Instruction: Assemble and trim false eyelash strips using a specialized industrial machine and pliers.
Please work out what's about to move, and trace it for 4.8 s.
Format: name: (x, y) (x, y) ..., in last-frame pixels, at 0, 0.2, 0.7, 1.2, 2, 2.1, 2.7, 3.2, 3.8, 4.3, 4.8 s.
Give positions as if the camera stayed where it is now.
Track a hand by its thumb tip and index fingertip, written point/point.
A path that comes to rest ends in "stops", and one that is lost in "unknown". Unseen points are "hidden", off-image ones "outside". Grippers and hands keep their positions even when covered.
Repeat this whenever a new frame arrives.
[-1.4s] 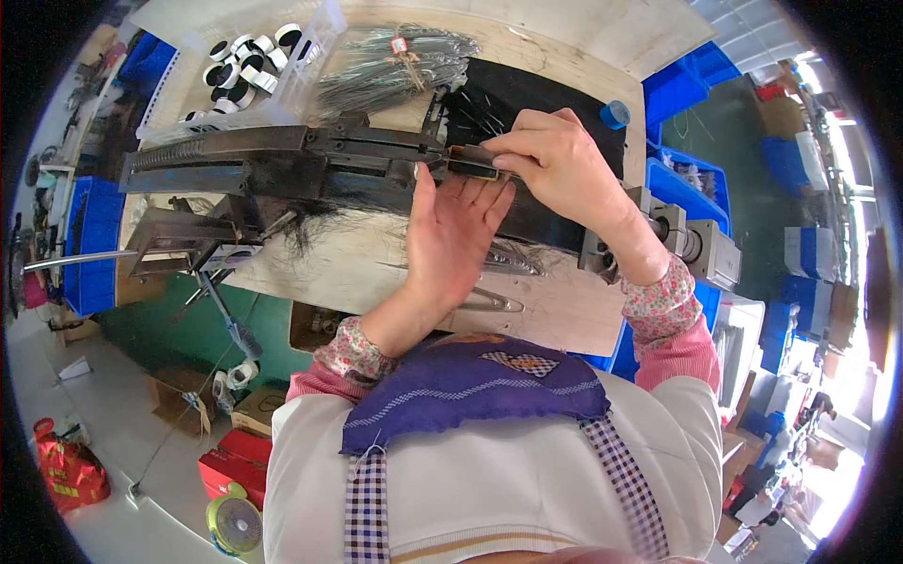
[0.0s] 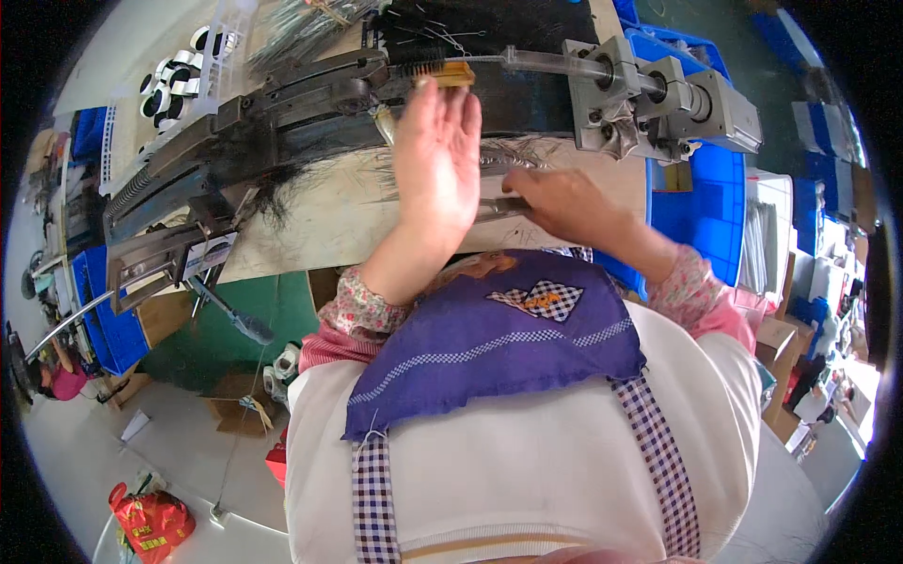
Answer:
small yellow bristle tray: (446, 73) (461, 103) (461, 103) (461, 103) (461, 103) (461, 103) (461, 103) (461, 103) (461, 99) (496, 145) (598, 94)
flat gray metal plate: (511, 206) (515, 208) (535, 213) (570, 214) (476, 92) (452, 46) (436, 49) (400, 61) (464, 84) (510, 125) (631, 69)
tape-wrapped silver clamp lever: (385, 127) (385, 127) (385, 127) (385, 127) (281, 174) (303, 165) (331, 151) (352, 142) (373, 153) stops
blue-gray feeder lever: (237, 317) (237, 317) (207, 341) (228, 337) (228, 337) (228, 337) (228, 337) (228, 337) (194, 309) (242, 311) (242, 311)
dark metal sliding clamp carriage: (327, 87) (327, 87) (327, 87) (327, 87) (327, 87) (327, 87) (314, 93) (301, 99) stops
looped wire brush stem: (473, 58) (473, 58) (473, 58) (473, 58) (436, 74) (428, 29) hidden hidden hidden hidden hidden
looped wire brush stem: hidden hidden (506, 205) (530, 198) (457, 109) (448, 100) (401, 54) (378, 67) (420, 65) stops
left hand: (418, 87)/(439, 83) (470, 141)/(489, 119) (226, 345)/(193, 360) (530, 234)/(522, 190) (207, 238)/(210, 229) (271, 235)/(304, 211) (363, 86)/(377, 73) (352, 116)/(388, 108) (202, 315)/(192, 319) (241, 208)/(263, 198) (476, 75)/(495, 101)
right hand: (529, 205)/(518, 189) (524, 214)/(522, 201) (535, 212)/(531, 200) (589, 198)/(561, 166) (506, 83)/(491, 73) (490, 53)/(476, 44) (425, 62)/(415, 48) (388, 77)/(384, 58) (477, 91)/(472, 75) (491, 129)/(508, 124) (590, 69)/(582, 71)

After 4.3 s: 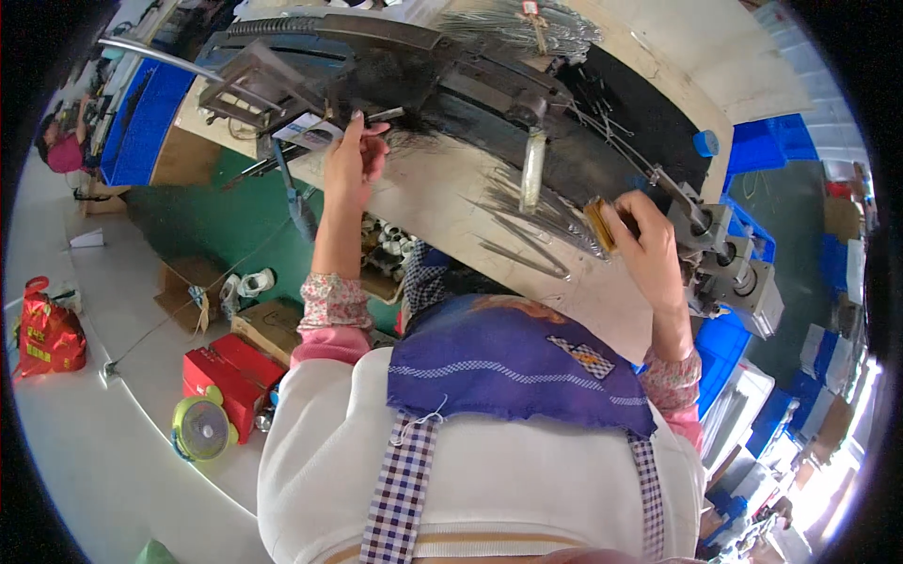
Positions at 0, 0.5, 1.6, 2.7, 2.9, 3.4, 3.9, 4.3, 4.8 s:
small yellow bristle tray: (600, 226) (695, 239) (606, 128) (592, 125) (595, 121) (592, 124) (589, 120) (593, 134) (605, 189)
flat gray metal plate: (621, 219) (727, 237) (640, 105) (602, 123) (612, 119) (599, 116) (600, 115) (580, 203) (556, 277)
left hand: (360, 118)/(380, 126) (635, 172)/(631, 197) (594, 121)/(600, 149) (537, 92)/(603, 124) (541, 90)/(606, 122) (526, 88)/(595, 113) (520, 86)/(589, 122) (560, 96)/(590, 124) (522, 247)/(556, 215)
right hand: (607, 212)/(619, 217) (704, 221)/(697, 219) (619, 124)/(605, 108) (619, 134)/(614, 119) (626, 136)/(618, 122) (613, 124)/(607, 110) (619, 148)/(615, 109) (611, 173)/(620, 153) (556, 284)/(563, 276)

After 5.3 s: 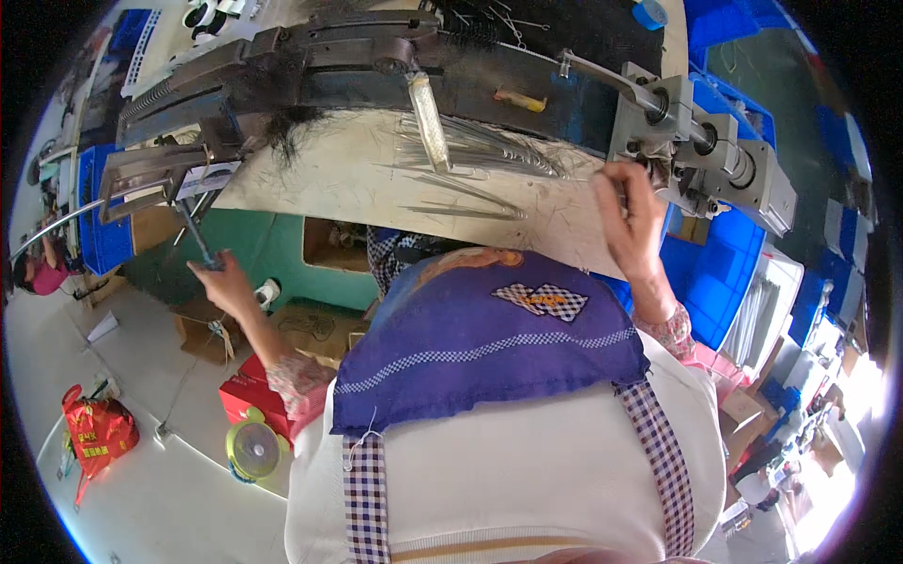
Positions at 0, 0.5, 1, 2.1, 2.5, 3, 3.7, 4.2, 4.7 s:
small yellow bristle tray: (521, 100) (521, 100) (521, 100) (521, 100) (521, 100) (531, 130) (545, 172) (584, 25) (491, 40)
flat gray metal plate: (621, 195) (612, 112) (518, 60) (473, 32) (458, 24) (510, 79) (570, 164) (546, 77) outside
tape-wrapped silver clamp lever: (427, 123) (427, 123) (344, 89) (306, 106) (295, 111) (413, 115) (393, 113) stops
blue-gray feeder lever: (200, 243) (217, 252) stops
dark metal sliding clamp carriage: (367, 42) (367, 42) (360, 41) (349, 45) (345, 46) (361, 51) (348, 45) stops
looped wire brush stem: (501, 45) (501, 45) (482, 51) hidden hidden hidden hidden hidden hidden
looped wire brush stem: (567, 178) (576, 81) hidden hidden (434, 23) (466, 32) (513, 50) stops
left hand: (225, 250)/(192, 261) (388, 167)/(402, 168) (302, 96)/(322, 102) (394, 26)/(396, 15) (316, 87)/(354, 101) (423, 122)/(420, 134) (344, 107)/(381, 121) (465, 42)/(481, 64) (467, 39)/(497, 60)
right hand: (593, 181)/(603, 173) (580, 111)/(578, 83) (551, 73)/(540, 57) (452, 50)/(452, 32) (436, 37)/(442, 20) (454, 55)/(451, 31) (564, 158)/(576, 152) (607, 32)/(602, 4) (492, 20)/(477, 13)

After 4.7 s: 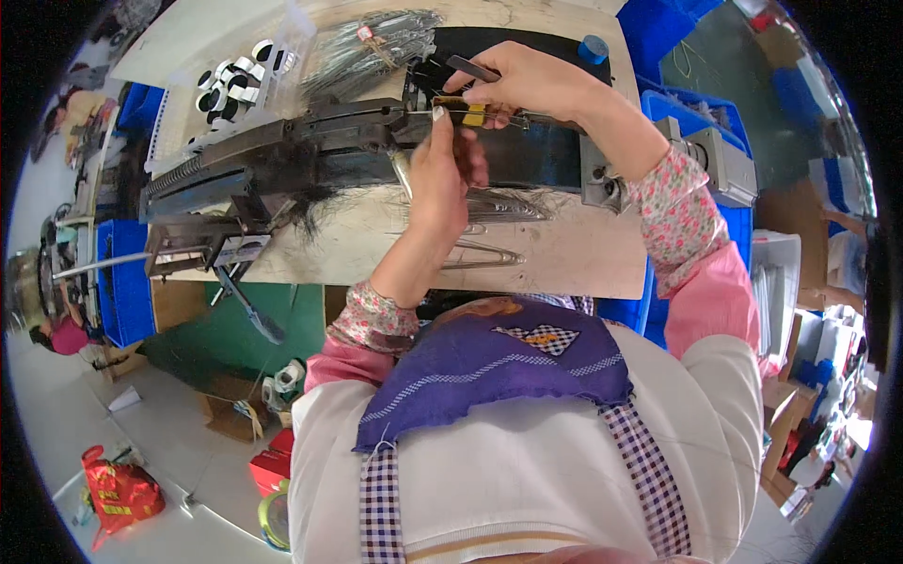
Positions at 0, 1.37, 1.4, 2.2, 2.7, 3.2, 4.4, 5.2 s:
small yellow bristle tray: (466, 111) (426, 113) (426, 112) (467, 131) (503, 166) stops
flat gray metal plate: (473, 68) (423, 125) (422, 120) (517, 221) (550, 241) (615, 180) hidden (481, 107)
looped wire brush stem: (494, 114) (494, 114) (494, 114) (494, 114) (494, 114) (494, 114) (471, 59) hidden
looped wire brush stem: hidden hidden hidden hidden (513, 238) (539, 211) (500, 168) (454, 111)
left hand: (447, 114)/(474, 128) (376, 120)/(452, 106) (376, 120)/(452, 106) (444, 133)/(458, 129) (291, 273)/(248, 260) (333, 262)/(276, 240) (496, 192)/(494, 194) (454, 126)/(455, 124)
right hand: (463, 95)/(451, 90) (465, 117)/(453, 109) (460, 121)/(448, 112) (528, 230)/(517, 207) (529, 248)/(537, 238) (583, 181)/(583, 179) (489, 64)/(482, 50) (481, 121)/(489, 107)

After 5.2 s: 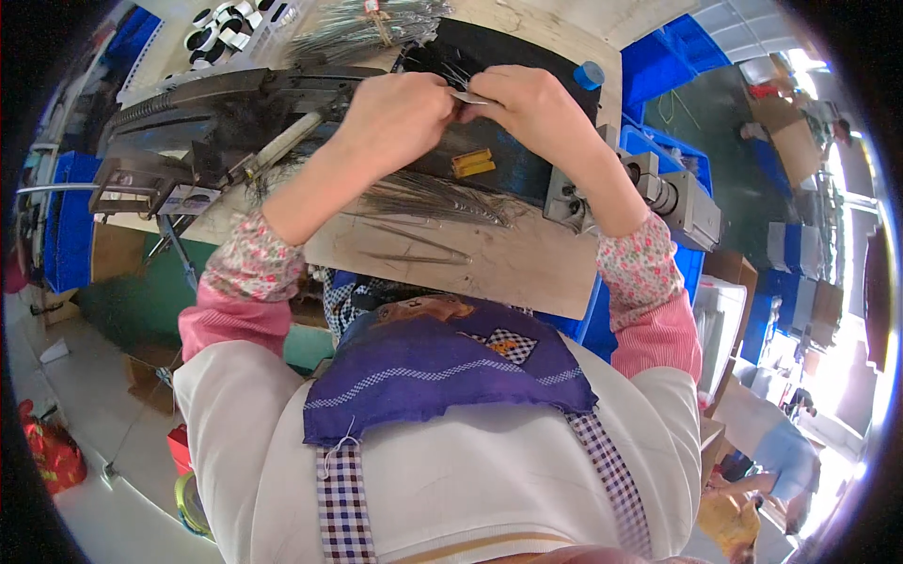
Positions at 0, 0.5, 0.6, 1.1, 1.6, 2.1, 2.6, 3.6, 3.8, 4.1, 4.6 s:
small yellow bristle tray: (473, 164) (473, 164) (473, 164) (478, 164) (522, 222) (523, 118) (443, 95) (435, 99) (432, 96) (437, 95) (429, 93)
flat gray metal plate: (476, 99) (441, 90) (439, 94) (496, 151) (546, 213) (577, 107) (469, 81) (443, 94) (432, 87) (440, 88) (444, 71)
tape-wrapped silver clamp lever: (282, 144) (296, 137) (337, 130) (395, 158) stops
dark metal sliding clamp carriage: (322, 92) (340, 93) stops
looped wire brush stem: (454, 93) (419, 85) (414, 86) (461, 103) stops
left hand: (442, 112)/(442, 110) (308, 118)/(339, 145) (327, 100)/(369, 136) (229, 174)/(259, 179) (435, 143)/(439, 174) (473, 105)/(480, 122) (447, 103)/(460, 120) (369, 105)/(444, 99) (370, 95)/(445, 92) (372, 92)/(446, 94) (360, 94)/(420, 103)
right hand: (472, 112)/(484, 101) (426, 101)/(431, 87) (422, 106)/(429, 92) (497, 165)/(489, 147) (532, 215)/(539, 208) (549, 117)/(539, 96) (463, 97)/(452, 87) (468, 99)/(458, 88) (464, 95)/(452, 83) (478, 97)/(464, 83) (471, 91)/(468, 62)

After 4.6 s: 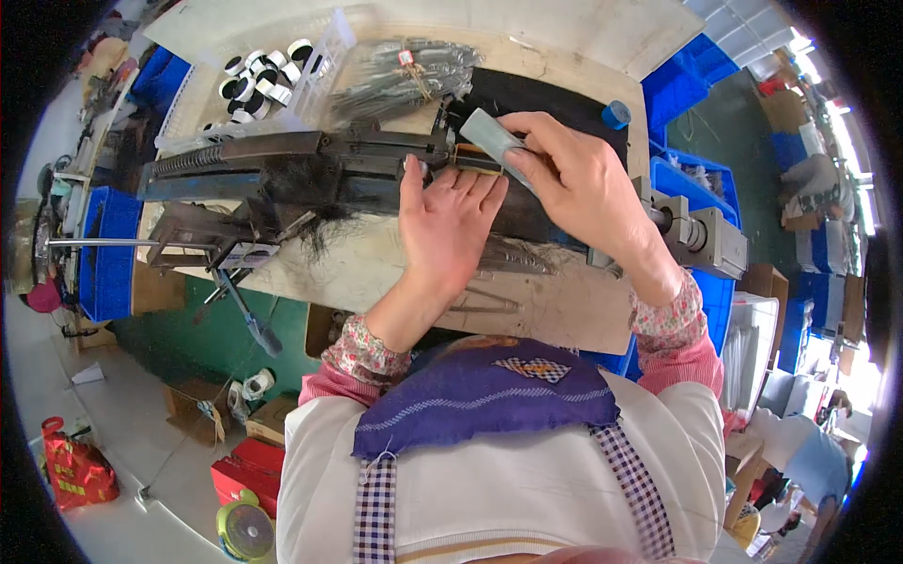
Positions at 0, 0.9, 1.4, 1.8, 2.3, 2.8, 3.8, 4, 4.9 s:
small yellow bristle tray: (477, 159) (529, 208) (543, 218) (543, 218) (543, 218) (543, 218) (543, 218) (543, 218) (531, 258)
flat gray metal plate: (491, 140) (507, 317) (559, 294) (595, 259) (533, 181) (503, 132) (466, 153) (465, 156) (532, 237)
tape-wrapped silver clamp lever: (453, 226) (453, 226) (453, 226) (453, 226) (453, 226) (453, 226) (375, 201) (431, 223) hidden
blue-gray feeder lever: (253, 321) (253, 321) (202, 327) (250, 324) stops
looped wire brush stem: (509, 169) (509, 169) (509, 169) (509, 169) (497, 164) (494, 122) hidden hidden hidden
looped wire brush stem: hidden hidden (514, 288) (545, 252) (479, 209) (465, 245) (456, 151) (450, 157) (513, 170)
left hand: (410, 159)/(468, 168) (509, 193)/(521, 194) (219, 341)/(179, 349) (436, 302)/(416, 249) (491, 246)/(502, 265) (449, 270)/(460, 269) (365, 158)/(413, 175) (461, 214)/(452, 213) (449, 186)/(466, 209)
right hand: (517, 159)/(511, 130) (524, 314)/(520, 302) (541, 291)/(544, 284) (559, 256)/(563, 244) (550, 183)/(537, 167) (528, 147)/(524, 136) (459, 161)/(462, 148) (456, 163)/(459, 153) (551, 246)/(548, 235)

